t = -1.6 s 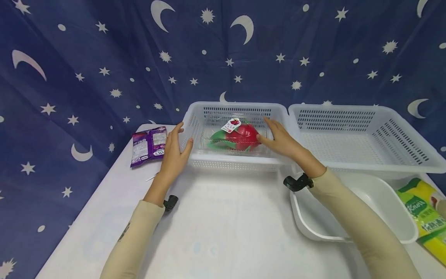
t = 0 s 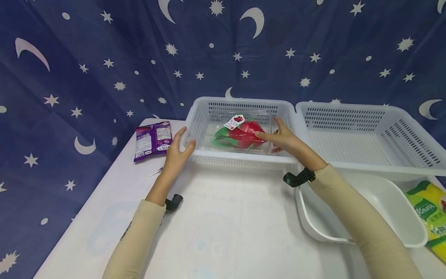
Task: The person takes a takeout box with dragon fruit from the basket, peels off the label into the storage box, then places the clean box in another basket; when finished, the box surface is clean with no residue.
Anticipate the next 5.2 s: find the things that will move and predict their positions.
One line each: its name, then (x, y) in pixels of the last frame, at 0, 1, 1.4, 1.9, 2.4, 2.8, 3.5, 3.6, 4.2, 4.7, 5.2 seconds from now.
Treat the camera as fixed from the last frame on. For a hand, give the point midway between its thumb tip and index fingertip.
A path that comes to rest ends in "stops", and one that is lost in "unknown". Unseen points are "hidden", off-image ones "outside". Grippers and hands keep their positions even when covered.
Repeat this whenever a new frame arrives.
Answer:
clear plastic takeout box with dragon fruit: (238, 132) (244, 127) (246, 127) (250, 126) (252, 120) (255, 119) (259, 119) (260, 120) (261, 126) (264, 136) (262, 147)
white and red fruit label sticker: (235, 122) (237, 121) (239, 121) (242, 120) (248, 110) (251, 109) (256, 107) (257, 108) (258, 115) (261, 124) (257, 135)
left hand: (189, 134) (189, 134) (189, 134) (189, 134) (189, 134) (190, 133) (190, 134) (190, 134) (191, 128) (206, 130) (211, 138)
right hand: (264, 125) (271, 113) (273, 112) (277, 111) (286, 110) (291, 109) (298, 109) (299, 110) (304, 115) (310, 121) (308, 132)

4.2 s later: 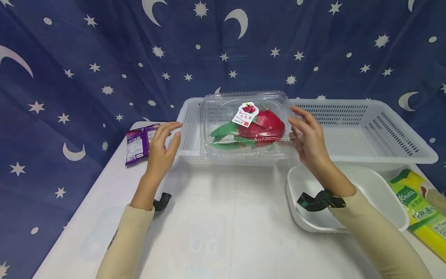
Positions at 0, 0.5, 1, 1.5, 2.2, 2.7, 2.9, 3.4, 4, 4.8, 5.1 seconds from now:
clear plastic takeout box with dragon fruit: (247, 125) (251, 134) (248, 145) (243, 158) (238, 177) (235, 193) (234, 195) (232, 199) stops
white and red fruit label sticker: (245, 114) (248, 122) (245, 133) (239, 148) (234, 168) (230, 184) (229, 186) stops
left hand: (180, 129) (194, 130) (200, 138) (192, 150) (188, 164) (186, 176) (187, 180) (188, 182) (188, 183) (188, 182) (188, 175)
right hand: (289, 112) (294, 118) (293, 128) (289, 146) (285, 171) (280, 187) (276, 190) (271, 195) (269, 197) (272, 201) (278, 207)

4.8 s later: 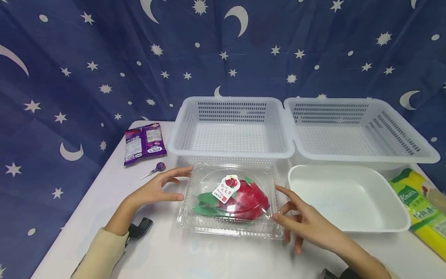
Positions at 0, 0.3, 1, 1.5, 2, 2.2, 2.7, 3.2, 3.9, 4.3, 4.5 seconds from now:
right hand: (272, 202) (278, 208) (258, 190) (241, 180) (232, 178) (231, 179) (231, 179) (233, 180) stops

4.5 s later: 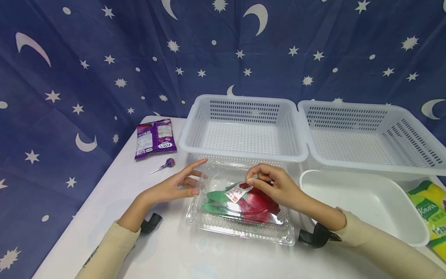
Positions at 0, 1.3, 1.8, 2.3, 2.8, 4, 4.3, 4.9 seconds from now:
white and red fruit label sticker: (238, 192) (268, 205) (297, 204) (326, 200) (337, 205) (335, 200) stops
left hand: (202, 176) (202, 176) (202, 176) (203, 176) (202, 176) (202, 175) (205, 171) (212, 171)
right hand: (248, 183) (281, 192) (311, 196) (339, 193) (344, 197) (363, 188) (373, 187) (407, 185)

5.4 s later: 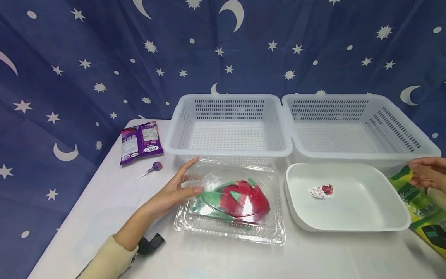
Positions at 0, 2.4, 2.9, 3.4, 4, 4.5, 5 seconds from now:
clear plastic takeout box with dragon fruit: (231, 199) (245, 197) (255, 182) (270, 165) (289, 152) (302, 143) (315, 127)
left hand: (198, 173) (201, 169) (208, 157) (222, 142) (238, 129) (254, 120) (267, 107)
right hand: (410, 161) (412, 152) stops

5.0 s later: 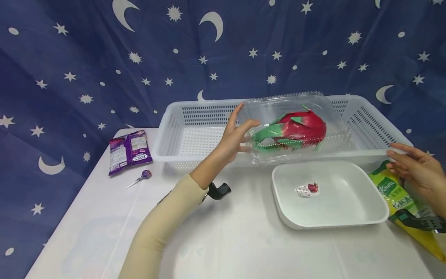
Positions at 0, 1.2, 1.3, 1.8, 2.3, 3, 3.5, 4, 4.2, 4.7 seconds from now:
clear plastic takeout box with dragon fruit: (294, 128) (312, 119) (312, 119) (321, 120) (321, 126) (322, 129) (323, 129) stops
left hand: (249, 111) (276, 101) (278, 100) (292, 99) (301, 105) (304, 109) (304, 120) (303, 124) (302, 125) (308, 133)

